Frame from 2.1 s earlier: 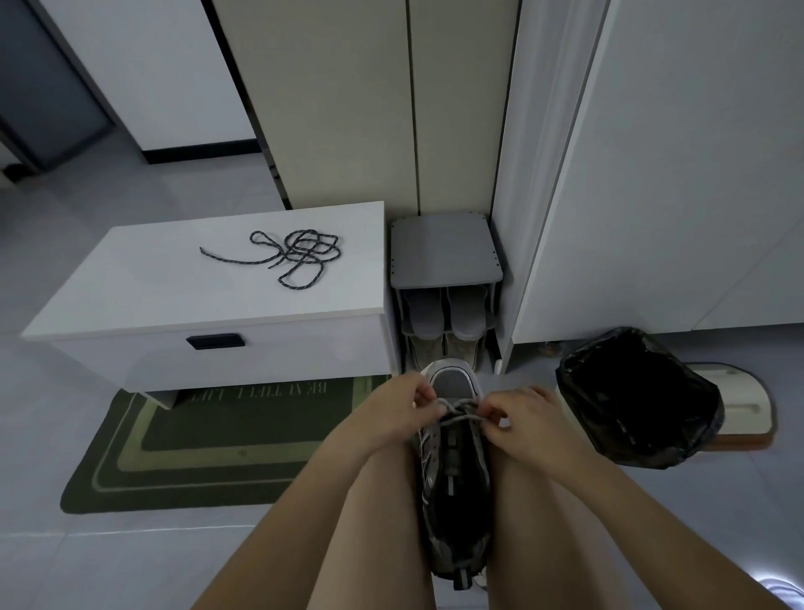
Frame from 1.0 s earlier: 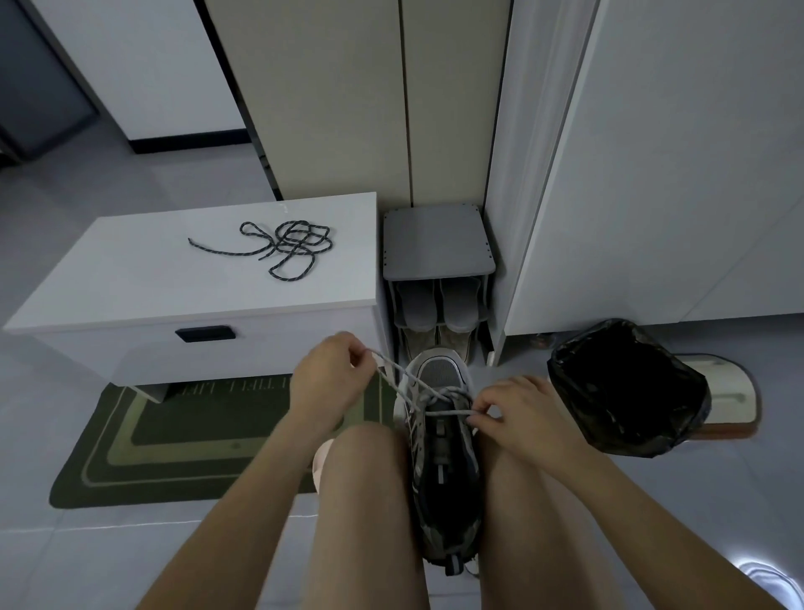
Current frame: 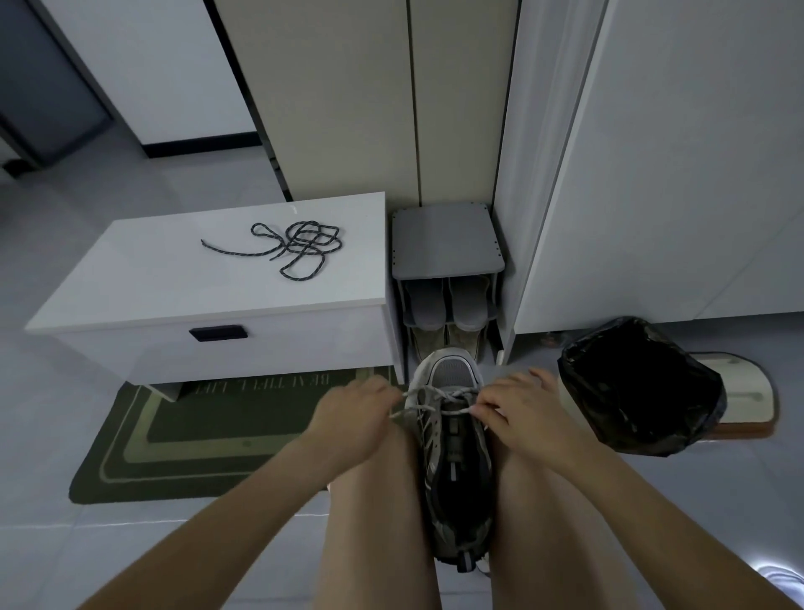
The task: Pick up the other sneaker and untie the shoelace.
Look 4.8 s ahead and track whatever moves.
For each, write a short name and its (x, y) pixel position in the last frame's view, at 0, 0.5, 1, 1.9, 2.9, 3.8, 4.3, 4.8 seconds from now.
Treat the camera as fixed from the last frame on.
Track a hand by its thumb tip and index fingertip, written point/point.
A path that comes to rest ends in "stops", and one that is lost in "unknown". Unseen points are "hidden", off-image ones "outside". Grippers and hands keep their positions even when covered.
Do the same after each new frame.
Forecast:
light gray shoelace: (433, 405) (435, 399) (451, 403) (451, 396) (450, 389) (447, 350) (450, 393) (464, 297)
left hand: (378, 414)/(394, 401) (382, 373)/(384, 379) (432, 405)/(439, 401) (431, 398)/(432, 374) (444, 378)/(437, 381) (479, 385)/(465, 407) (463, 316)/(462, 334) (475, 384)/(478, 378)
right hand: (468, 398)/(475, 403) (476, 401)/(488, 408) (463, 401)/(463, 398) (480, 403)/(478, 397) (440, 349)/(447, 356) (456, 334)/(457, 341) (467, 392)/(467, 388) (476, 299)/(475, 307)

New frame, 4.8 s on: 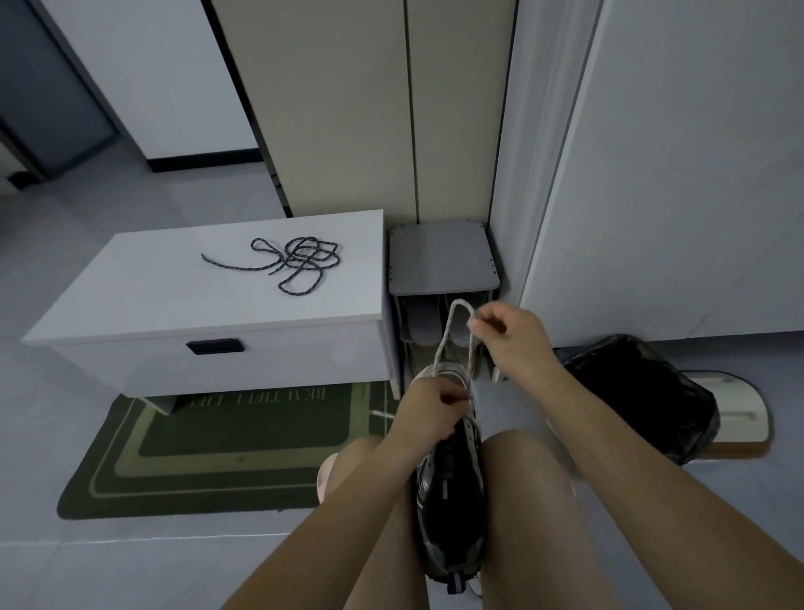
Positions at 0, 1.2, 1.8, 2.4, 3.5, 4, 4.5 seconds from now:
light gray shoelace: (457, 314) (468, 362) (411, 345) (433, 305) (414, 322) (417, 311) (395, 304)
left hand: (468, 400)/(471, 394) (438, 403)/(426, 404) (399, 309)/(395, 317) (427, 398)/(427, 400) (396, 342)/(402, 339) (420, 344)/(419, 348) (398, 320)/(399, 325)
right hand: (469, 317)/(468, 325) (483, 366)/(488, 372) (421, 403)/(431, 414) (446, 256)/(446, 256) (414, 276)/(419, 283) (419, 272)/(419, 273) (415, 362)/(415, 367)

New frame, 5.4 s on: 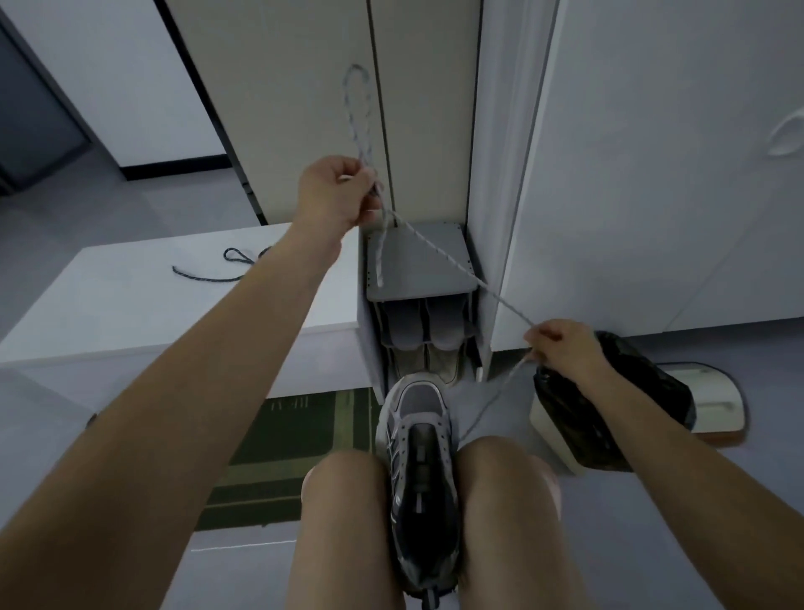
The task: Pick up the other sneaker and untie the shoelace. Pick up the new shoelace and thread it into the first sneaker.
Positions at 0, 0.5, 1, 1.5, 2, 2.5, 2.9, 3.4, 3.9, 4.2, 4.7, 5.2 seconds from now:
light gray shoelace: (427, 241) (675, 265) (621, 366) hidden hidden hidden hidden hidden hidden hidden hidden hidden
dark speckled shoelace: (284, 268) (284, 268) (284, 268) (284, 268) (284, 268) (285, 261) (277, 250) (317, 201) (288, 248) (245, 245) (345, 228) (360, 376)
left hand: (367, 176)/(371, 182) (643, 249)/(642, 253) (608, 320)/(590, 296) (393, 333)/(386, 326) (281, 309)/(280, 309) (295, 285)/(295, 288) (235, 251)/(237, 254) (198, 225)/(209, 230) (201, 136)/(215, 130) (171, 78)/(187, 59) (308, 233)/(309, 240) (270, 325)/(271, 340)
right hand: (526, 335)/(527, 342) (736, 216)/(728, 220) (665, 317)/(672, 309) (477, 355)/(480, 342) (348, 306)/(349, 299) (310, 289)/(307, 270) (321, 238)/(324, 241) (441, 178)/(438, 182) (390, 182)/(387, 188) (332, 188)/(340, 173) (366, 219)/(368, 226) (486, 289)/(471, 282)

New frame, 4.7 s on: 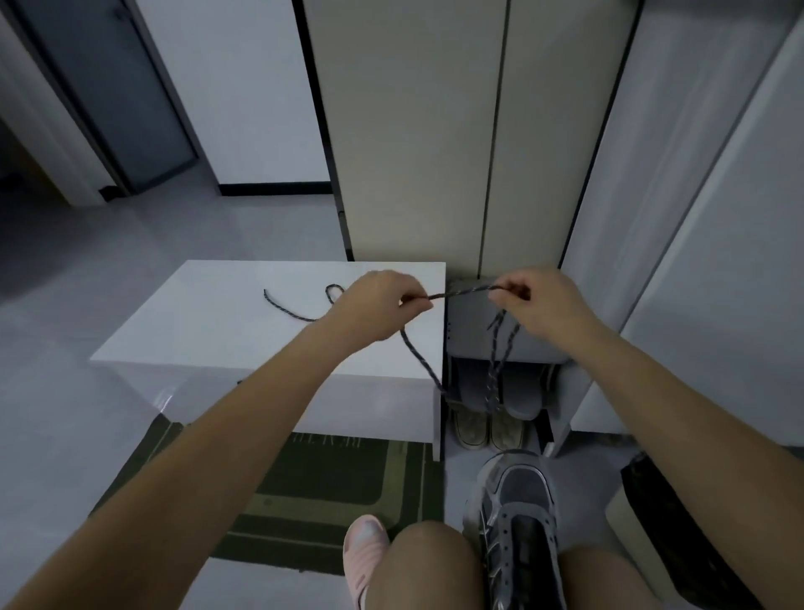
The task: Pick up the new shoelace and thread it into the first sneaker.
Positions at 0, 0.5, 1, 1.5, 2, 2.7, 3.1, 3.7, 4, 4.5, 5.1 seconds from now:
gray and black sneaker: (518, 541) (518, 541) (518, 541) (518, 541) (513, 590) (527, 599) (530, 598) (534, 603) (523, 602) (515, 600) (523, 607)
dark speckled shoelace: (459, 292) (457, 455) (551, 396) (543, 465) (526, 523) (536, 521) (542, 507) (543, 506) (535, 510) (544, 517) (562, 511)
left hand: (427, 295)/(423, 301) (371, 383)/(372, 400) (565, 399)/(567, 416) (513, 481)/(511, 508) (534, 529)/(531, 522) (539, 558)/(533, 554) (518, 544)/(521, 540) (529, 526)/(535, 536) (529, 529)/(522, 538) (536, 560)/(522, 543) (494, 529)/(486, 538)
right hand: (490, 289)/(489, 296) (618, 386)/(599, 374) (581, 416)/(581, 412) (571, 514)/(574, 509) (552, 519)/(559, 518) (533, 518)/(566, 537) (528, 513)/(558, 531) (537, 506)/(553, 534) (536, 508)/(549, 531) (539, 512)/(547, 529) (556, 497)/(571, 519)

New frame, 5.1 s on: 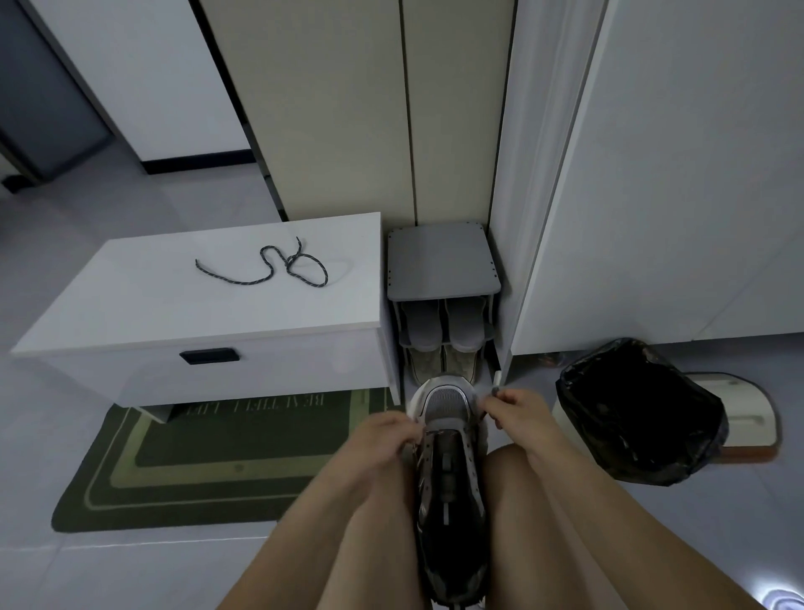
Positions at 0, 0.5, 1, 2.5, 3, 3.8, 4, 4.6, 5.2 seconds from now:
dark speckled shoelace: (481, 409) (398, 440) (429, 436) (414, 436) (432, 429) (422, 422) (420, 425) (460, 439) (422, 425)
left hand: (420, 432)/(412, 439) (209, 474)/(197, 483) (408, 321)/(398, 278) (396, 422)/(398, 422) (422, 422)/(414, 430) (420, 412)/(409, 429) (411, 401)/(402, 424) (390, 393)/(401, 406) (400, 396)/(405, 416)
right hand: (479, 401)/(491, 415) (495, 397)/(503, 417) (453, 285)/(449, 298) (433, 434)/(439, 427) (439, 432)/(437, 424) (439, 455)/(444, 450) (446, 453)/(448, 445) (545, 450)/(561, 469) (465, 432)/(469, 430)

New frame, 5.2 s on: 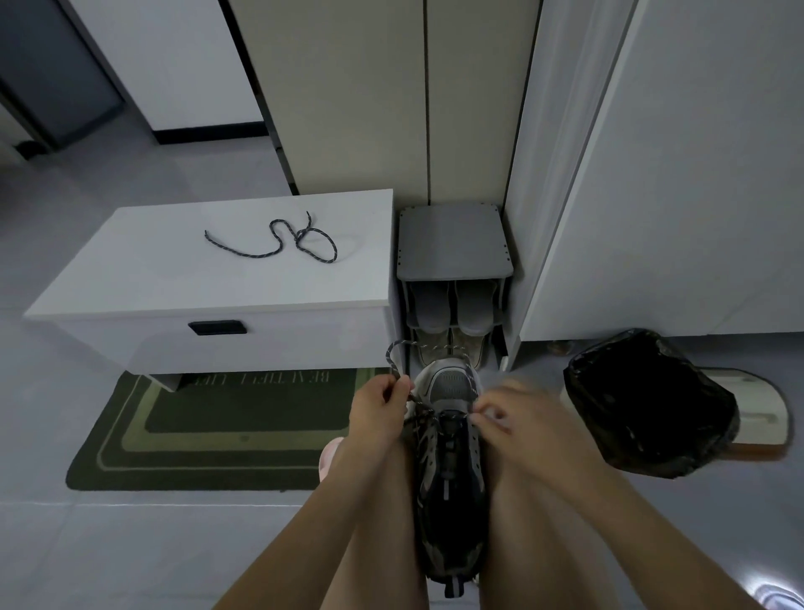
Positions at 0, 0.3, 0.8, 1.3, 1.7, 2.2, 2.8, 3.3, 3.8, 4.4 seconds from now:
dark speckled shoelace: (427, 405) (420, 400) (498, 412) (443, 404) (482, 425) (457, 418) (499, 409) (518, 362) (513, 402) (476, 412)
left hand: (405, 375)/(410, 395) (406, 376)/(401, 399) (417, 385)/(411, 406) (420, 381)/(423, 400) (441, 433)/(431, 433) (362, 422)/(353, 426) (393, 412)/(398, 406) (557, 404)/(569, 435) (451, 439)/(433, 453) (459, 429)/(463, 414)
right hand: (470, 413)/(475, 411) (444, 407)/(455, 404) (618, 424)/(645, 448) (453, 408)/(469, 400) (512, 424)/(526, 433) (527, 426)/(540, 433) (598, 408)/(601, 413) (544, 325)/(536, 321) (562, 391)/(564, 396) (495, 418)/(490, 416)

